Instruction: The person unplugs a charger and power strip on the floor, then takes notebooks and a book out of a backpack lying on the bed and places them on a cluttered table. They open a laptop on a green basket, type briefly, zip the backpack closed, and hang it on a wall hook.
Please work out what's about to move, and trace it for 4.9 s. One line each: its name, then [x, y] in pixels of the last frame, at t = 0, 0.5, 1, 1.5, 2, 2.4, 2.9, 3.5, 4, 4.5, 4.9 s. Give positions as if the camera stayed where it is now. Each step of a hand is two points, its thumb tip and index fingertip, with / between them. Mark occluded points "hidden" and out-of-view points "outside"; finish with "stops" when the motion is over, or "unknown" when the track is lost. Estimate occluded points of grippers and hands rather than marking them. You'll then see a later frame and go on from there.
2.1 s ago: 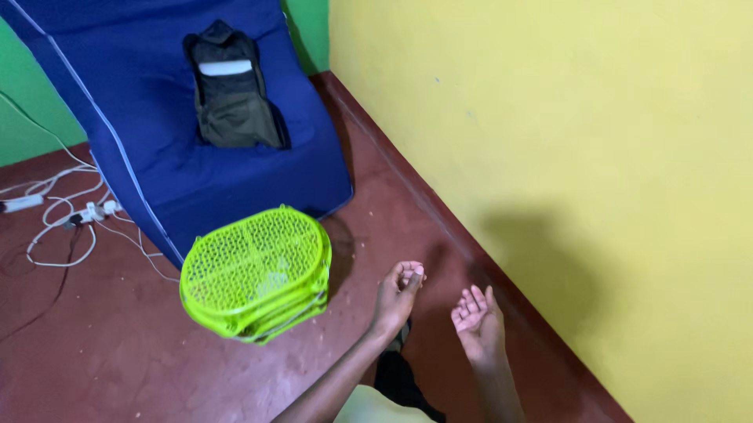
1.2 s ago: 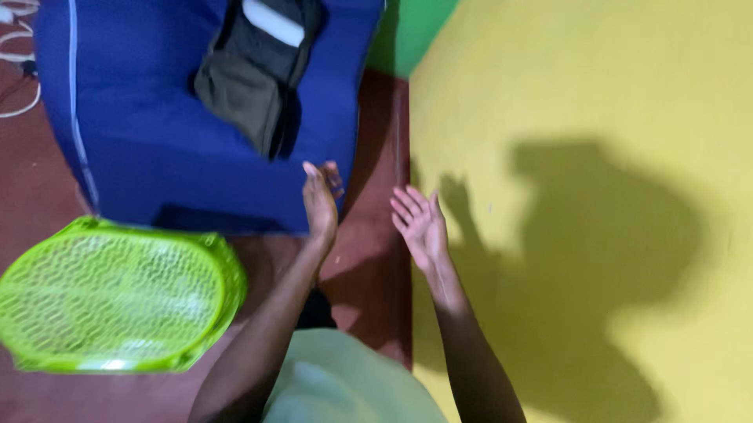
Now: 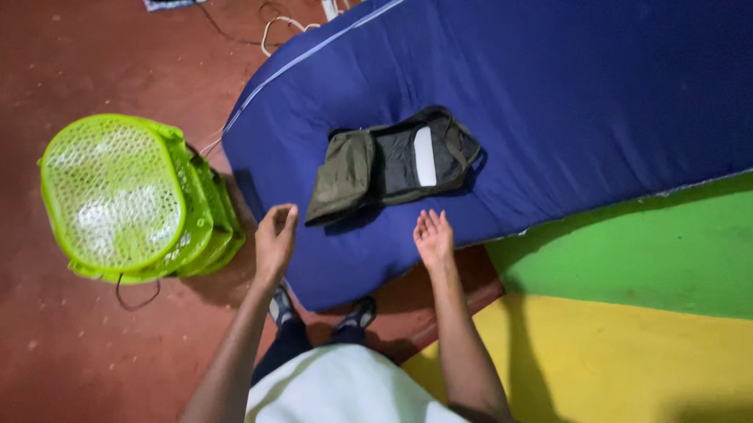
olive green backpack: [392, 165] [392, 165] [390, 174] [394, 154] [396, 155] [398, 162] [393, 168] [381, 176] [379, 185] [377, 186] [391, 160]
silver laptop: [425, 156] [425, 156] [425, 156] [425, 156] [425, 156] [419, 159] [412, 161] [422, 142] [412, 147] [489, 127] [546, 106]
left hand: [295, 211]/[293, 210] [354, 208]/[351, 202] [309, 209]/[304, 196] [332, 128]/[333, 118] [342, 143]/[342, 130] [372, 185]/[368, 167] [390, 170]/[386, 154] [422, 165]/[413, 151] [448, 136]/[437, 132] [459, 183]/[434, 173] [463, 153]/[479, 164]
right hand: [445, 207]/[429, 207] [458, 232]/[446, 231] [446, 180]/[437, 179] [352, 180]/[346, 180] [360, 191]/[358, 188] [410, 177]/[416, 175] [399, 181]/[400, 179] [431, 161]/[418, 169] [414, 190]/[415, 188] [498, 145]/[503, 138] [563, 147]/[575, 134]

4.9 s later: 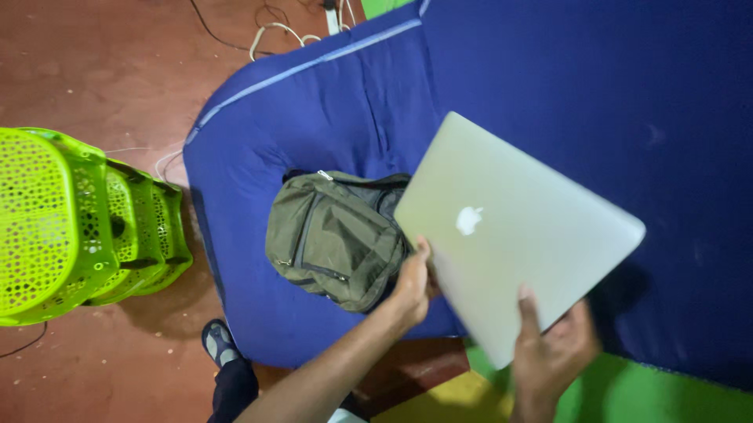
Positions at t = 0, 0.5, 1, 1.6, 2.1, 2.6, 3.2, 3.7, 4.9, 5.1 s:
silver laptop: [512, 233] [249, 259] [59, 267] [20, 216] [19, 211] [23, 211] [22, 211] outside outside outside
black cable: [26, 343] [26, 343] [26, 343] [26, 343] [26, 343] [26, 343] [26, 343] hidden [8, 317] [20, 311]
left hand: [421, 239]/[443, 251] [180, 240]/[224, 236] outside/[10, 274] outside outside outside outside outside outside outside
right hand: [524, 293]/[544, 278] [323, 339]/[324, 318] [107, 275]/[124, 247] [66, 229]/[97, 202] [63, 215]/[83, 208] [65, 215]/[85, 210] [69, 204]/[84, 204] outside [90, 267]/[86, 240] [93, 264]/[83, 240]

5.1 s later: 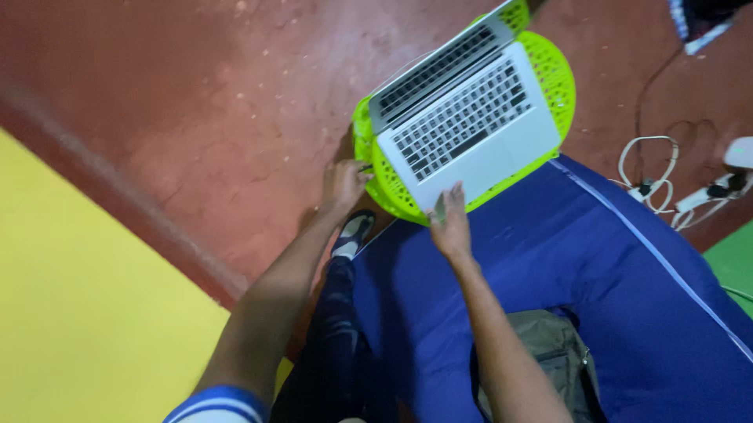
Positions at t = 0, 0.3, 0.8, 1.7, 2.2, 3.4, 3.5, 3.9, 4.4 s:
black cable: [365, 172] [363, 171] [358, 174] [370, 162] [363, 157] [380, 159] [382, 159] [383, 158] [372, 163]
left hand: [369, 172]/[369, 162] [365, 172]/[369, 165] [373, 170]/[374, 165] [373, 164]/[379, 149] [371, 161]/[376, 146] [385, 166]/[387, 157] stops
right hand: [429, 210]/[447, 186] [430, 211]/[449, 189] [425, 214]/[452, 186] [423, 222]/[454, 184] [422, 221]/[454, 183] [425, 225]/[458, 185] [427, 226]/[460, 185] [426, 227]/[456, 184] [432, 231]/[451, 187]

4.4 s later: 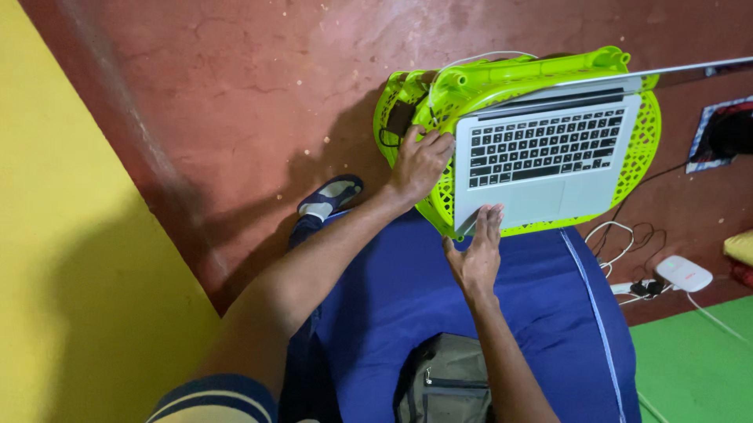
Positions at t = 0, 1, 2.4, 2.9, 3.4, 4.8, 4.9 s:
olive green backpack: [449, 382] [449, 382] [449, 382] [449, 382] [449, 382] [445, 419] [440, 402]
black cable: [431, 145] [399, 145] stops
left hand: [444, 156]/[449, 148] [541, 167]/[561, 160] [595, 155]/[617, 125] [512, 195]/[521, 175] [508, 283]/[518, 267] outside outside
right hand: [446, 238]/[490, 204] [434, 227]/[477, 203] [438, 221]/[475, 201] [461, 214]/[475, 207] [483, 315]/[482, 301] outside outside

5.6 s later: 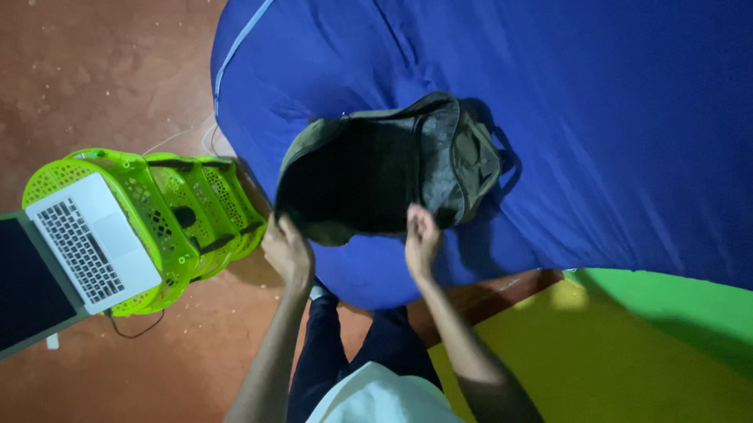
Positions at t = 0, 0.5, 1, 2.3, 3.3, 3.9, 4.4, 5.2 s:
olive green backpack: [388, 170] [409, 170] [405, 172] [405, 170] [418, 166] [404, 169] [421, 168] [416, 165]
left hand: [281, 216]/[287, 218] [375, 238]/[369, 225] [374, 230]/[367, 231] [343, 194]/[340, 199] [359, 201]/[359, 199] [361, 200]/[358, 196] [342, 193]/[345, 199] [339, 208]/[341, 215]
right hand: [412, 212]/[411, 206] [395, 178]/[398, 177] [393, 192]/[397, 192] [332, 212]/[338, 202] [365, 198]/[351, 186] [345, 221]/[360, 219] [344, 214]/[361, 212] [348, 210]/[368, 211]

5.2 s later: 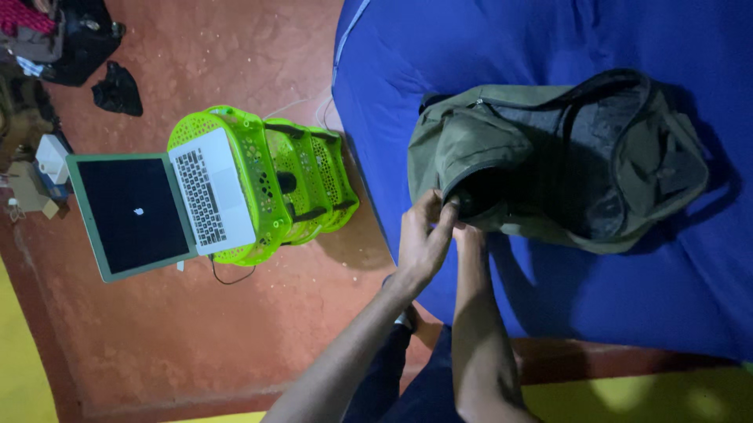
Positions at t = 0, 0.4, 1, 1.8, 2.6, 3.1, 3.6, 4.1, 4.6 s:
olive green backpack: [553, 165] [551, 164] [548, 165] [548, 171] [514, 187] [494, 198] [482, 209] [462, 223] [456, 236]
left hand: [453, 202]/[454, 210] [424, 187]/[428, 197] [485, 190]/[481, 197] [508, 255]/[508, 284] [468, 264]/[454, 275] [528, 308]/[534, 292] [537, 314]/[512, 293] [505, 283]/[500, 269] [478, 323]/[475, 303]
right hand: [459, 206]/[483, 211] [446, 199]/[470, 205] [468, 213]/[473, 199] [523, 274]/[518, 287] [615, 254]/[606, 269] [586, 257]/[577, 273] [581, 206]/[567, 229] [539, 214]/[533, 232] [538, 187]/[532, 200]

